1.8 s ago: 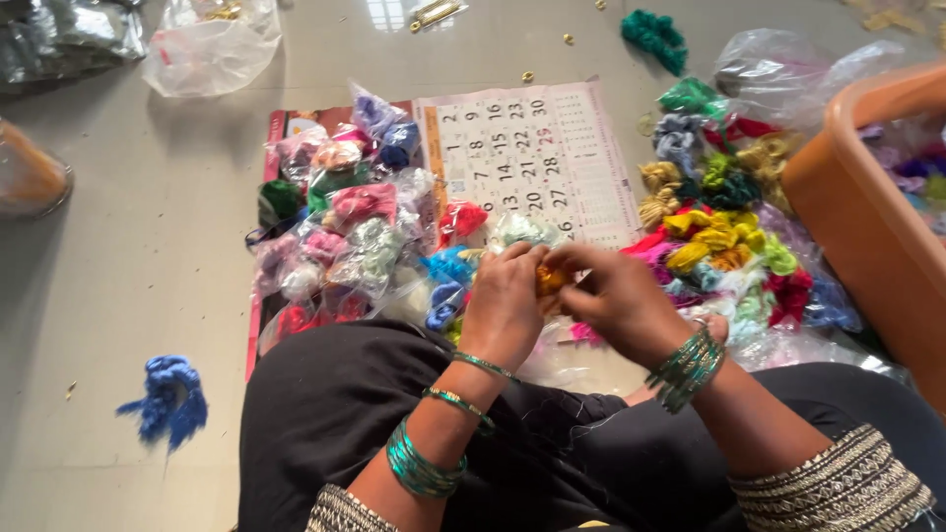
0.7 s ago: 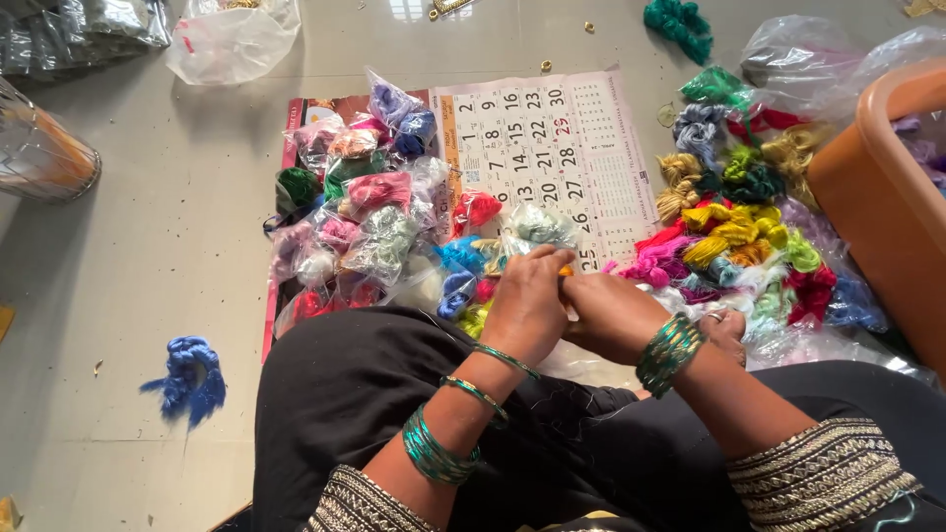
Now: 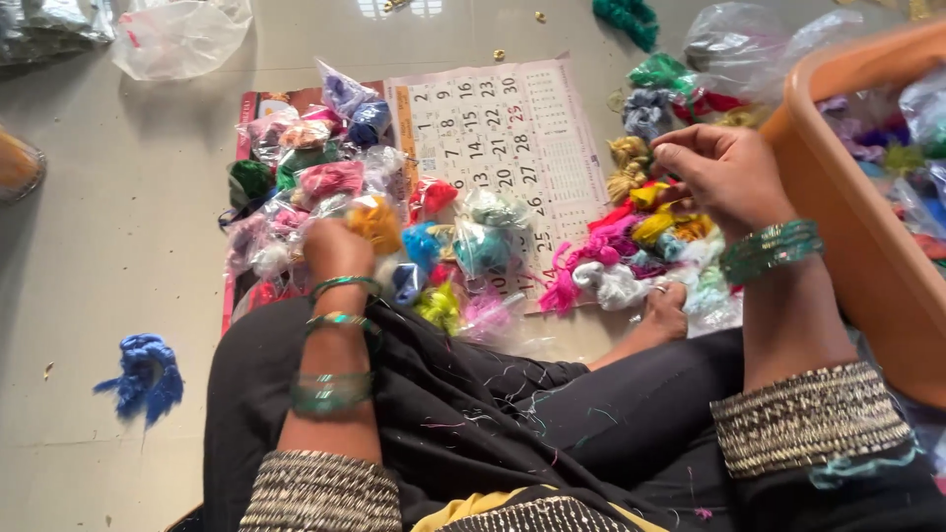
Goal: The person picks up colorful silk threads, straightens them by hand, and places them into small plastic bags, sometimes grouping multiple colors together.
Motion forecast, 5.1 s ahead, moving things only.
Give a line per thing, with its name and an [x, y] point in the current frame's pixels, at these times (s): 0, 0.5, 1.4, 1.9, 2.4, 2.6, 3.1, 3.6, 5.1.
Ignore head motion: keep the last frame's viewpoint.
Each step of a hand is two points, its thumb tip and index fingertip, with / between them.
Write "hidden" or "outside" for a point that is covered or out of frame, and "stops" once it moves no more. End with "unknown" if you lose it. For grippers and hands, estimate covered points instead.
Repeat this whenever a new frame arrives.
small clear bag of orange thread: [372, 226] [372, 234] [322, 235] stops
bright pink silk thread bundle: [569, 278] [569, 278] [569, 278] [569, 278] [569, 278] [569, 278] [548, 197] [515, 124] [506, 180]
small clear plastic bag: hidden hidden [525, 240] [474, 229] [469, 215] [467, 211] [469, 226] [486, 243] [501, 232]
white silk thread bundle: [609, 284] [609, 284] [609, 284] [581, 300] [561, 297] stops
left hand: [350, 236]/[352, 233] [350, 247]/[356, 246] [500, 242]/[510, 237] [460, 205]/[452, 212] [450, 204]/[448, 203] [429, 206]/[431, 192] [441, 211]/[442, 204] [450, 220]/[469, 228] [514, 243]/[501, 215]
right hand: [662, 148]/[654, 148] [653, 200]/[645, 207] [575, 219]/[559, 205] [586, 285]/[573, 285] [577, 249]/[552, 231] [587, 240]/[585, 217] [590, 194]/[579, 191] [646, 129]/[601, 135] [525, 211]/[526, 222]

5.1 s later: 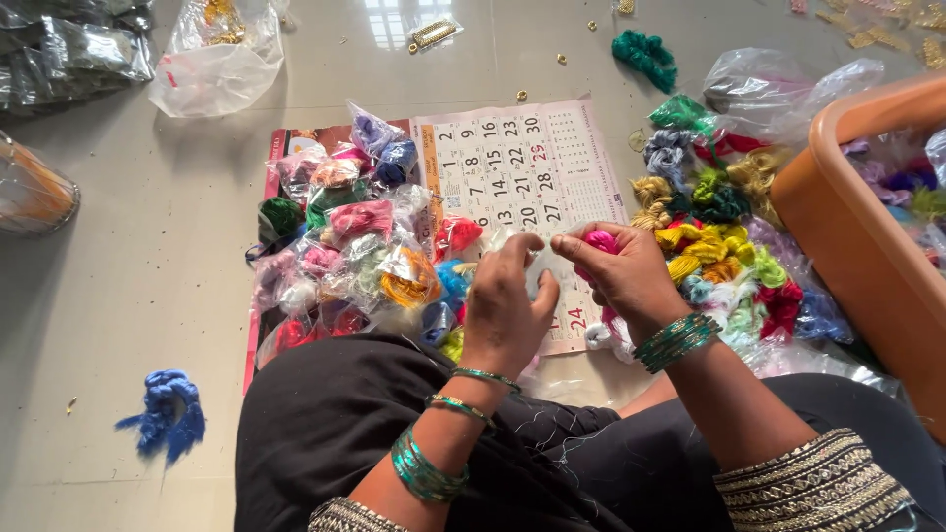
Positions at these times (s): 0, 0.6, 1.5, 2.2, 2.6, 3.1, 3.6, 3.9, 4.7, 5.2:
bright pink silk thread bundle: [597, 244] [580, 255] [603, 240] [625, 235] [580, 257] [581, 255] [576, 260] [576, 256] [577, 260] [573, 278]
small clear plastic bag: [535, 263] [536, 270] [531, 263] [525, 236] [535, 222] [537, 209] [520, 221] [511, 238] [520, 217] [522, 215]
left hand: [548, 274]/[536, 246] [539, 266]/[532, 265] [516, 246]/[519, 244] [487, 239]/[489, 240] [532, 243]/[524, 233] [515, 239]/[532, 227] [514, 236]/[518, 239] [534, 248]/[523, 262] [526, 267]/[529, 228] [511, 261]/[521, 239]
right hand: [559, 242]/[560, 253] [551, 252]/[546, 260] [566, 249]/[559, 242] [593, 235]/[581, 243] [545, 258]/[544, 264] [540, 258]/[545, 241] [536, 262]/[539, 237] [541, 256]/[538, 253] [545, 247]/[535, 248] [547, 283]/[533, 247]

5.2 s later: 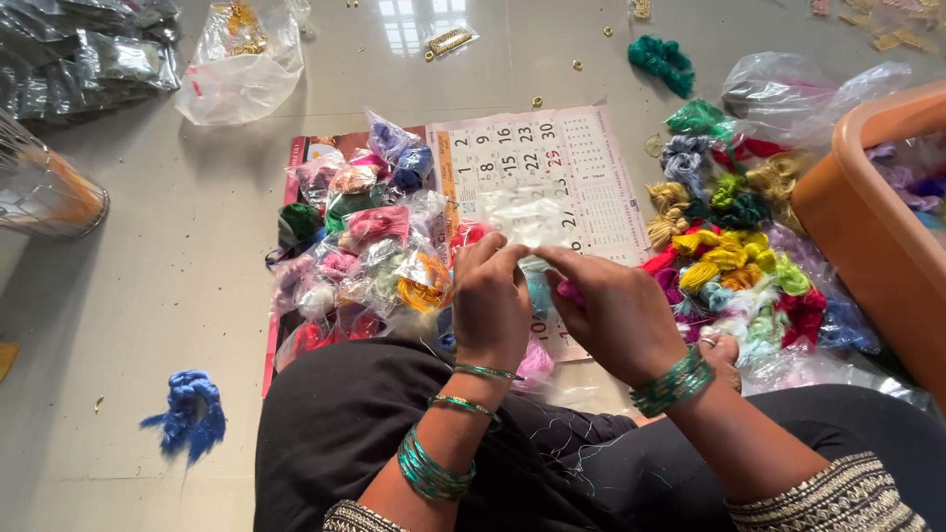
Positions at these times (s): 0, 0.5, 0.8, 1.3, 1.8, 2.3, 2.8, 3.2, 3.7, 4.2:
bright pink silk thread bundle: [569, 293] [545, 284] [548, 286] [554, 291] [550, 272] [542, 275] [552, 261] [567, 271] [523, 245] [460, 233]
small clear plastic bag: [525, 225] [539, 242] [541, 243] [525, 235] [524, 248] [536, 262] [552, 256] [561, 268] [519, 245] [452, 230]
left hand: [515, 270]/[524, 248] [523, 275]/[525, 236] [509, 269]/[519, 244] [500, 274]/[506, 249] [532, 281]/[519, 243] [530, 290]/[525, 245] [536, 292]/[540, 244] [545, 305]/[554, 262] [503, 273]/[491, 231] [452, 251]/[438, 231]
right hand: [550, 292]/[535, 257] [537, 287]/[542, 244] [540, 281]/[535, 259] [536, 294]/[526, 253] [556, 280]/[557, 242] [558, 280]/[554, 261] [550, 318]/[538, 278] [565, 323]/[563, 311] [614, 246]/[599, 227] [720, 169]/[704, 168]

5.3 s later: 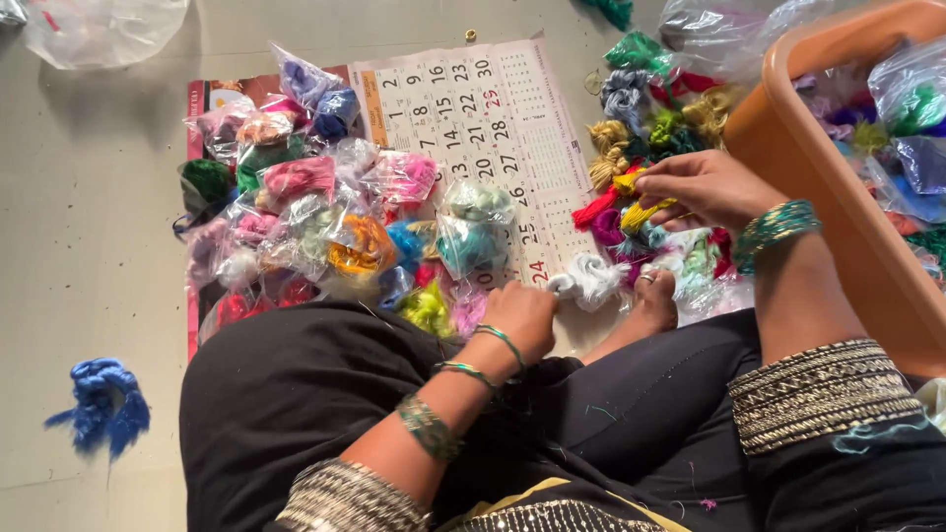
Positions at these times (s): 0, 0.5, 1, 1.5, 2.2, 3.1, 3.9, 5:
small clear plastic bag: hidden hidden [547, 293] [517, 194] [498, 217] [520, 205] [504, 213] [525, 209]
left hand: [540, 324]/[546, 320] [536, 338]/[527, 326] [533, 276]/[534, 276] [474, 208]/[477, 203] [487, 201]/[494, 209] [495, 210]/[508, 209] [505, 215]/[509, 216] [518, 215]/[519, 205]
right hand: [647, 180]/[637, 185] [630, 211]/[622, 209] [613, 218]/[608, 213] [561, 182]/[553, 186] [521, 225]/[509, 215] [528, 201]/[511, 205] [520, 213]/[511, 208] [535, 198]/[528, 199]

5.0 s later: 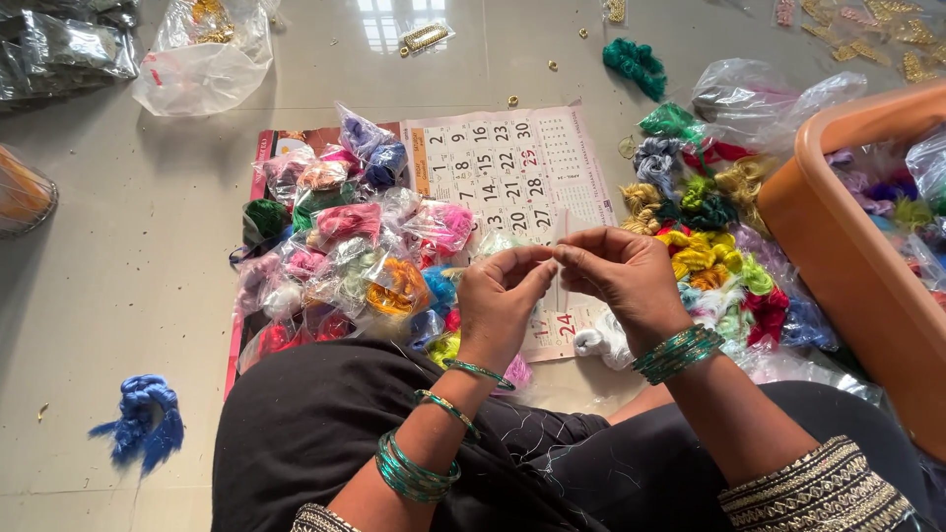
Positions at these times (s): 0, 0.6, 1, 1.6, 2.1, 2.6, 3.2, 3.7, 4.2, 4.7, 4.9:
white silk thread bundle: [603, 341] [603, 341] [603, 341] [603, 341] [603, 341] [603, 341] [603, 341] [603, 341] [572, 321] [611, 236] [621, 204]
small clear plastic bag: [559, 259] [561, 257] [558, 283] [545, 284] [539, 284] [523, 283] [530, 261] [524, 248] [466, 230] [492, 229] [527, 243]
left hand: [551, 265]/[552, 254] [545, 266]/[552, 259] [559, 267]/[530, 250] [539, 266]/[519, 252] [523, 264]/[510, 244] [505, 276]/[506, 255] [542, 301]/[515, 205] [539, 277]/[518, 228] [507, 240]/[475, 212] [532, 257]/[486, 212] [551, 276]/[514, 218]
right hand: [569, 249]/[561, 249] [571, 252]/[575, 239] [566, 253]/[573, 237] [550, 275]/[549, 262] [554, 310]/[545, 291] [518, 339]/[520, 319] [575, 231]/[555, 231] [646, 192]/[602, 217] [563, 340]/[584, 294] [619, 230]/[609, 216] [647, 199]/[626, 182]

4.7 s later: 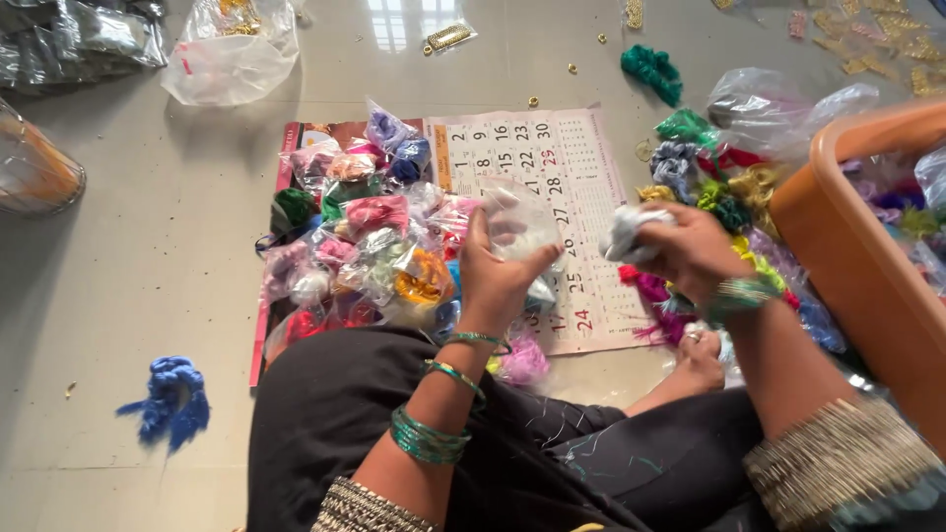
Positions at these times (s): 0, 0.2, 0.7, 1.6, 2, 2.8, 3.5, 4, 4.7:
white silk thread bundle: [633, 233] [670, 187] [609, 234] [586, 255] [568, 268] [577, 268] [601, 269] [524, 205] [480, 184]
small clear plastic bag: [519, 222] [554, 236] [562, 254] [559, 287] [548, 289] [558, 280] [580, 277] [508, 200] [458, 188]
left hand: [558, 250]/[514, 205] [576, 270]/[541, 212] [589, 282]/[562, 216] [560, 246]/[562, 243] [539, 237]/[539, 242] [553, 235]/[553, 238] [581, 279]/[569, 247] [489, 183]/[495, 180] [452, 211]/[449, 211]
right hand: [641, 228]/[630, 214] [677, 195]/[657, 179] [594, 250]/[581, 234] [584, 254]/[583, 246] [564, 305]/[554, 259] [586, 288]/[576, 281] [608, 263]/[594, 249] [747, 175]/[741, 162] [817, 191]/[810, 190]

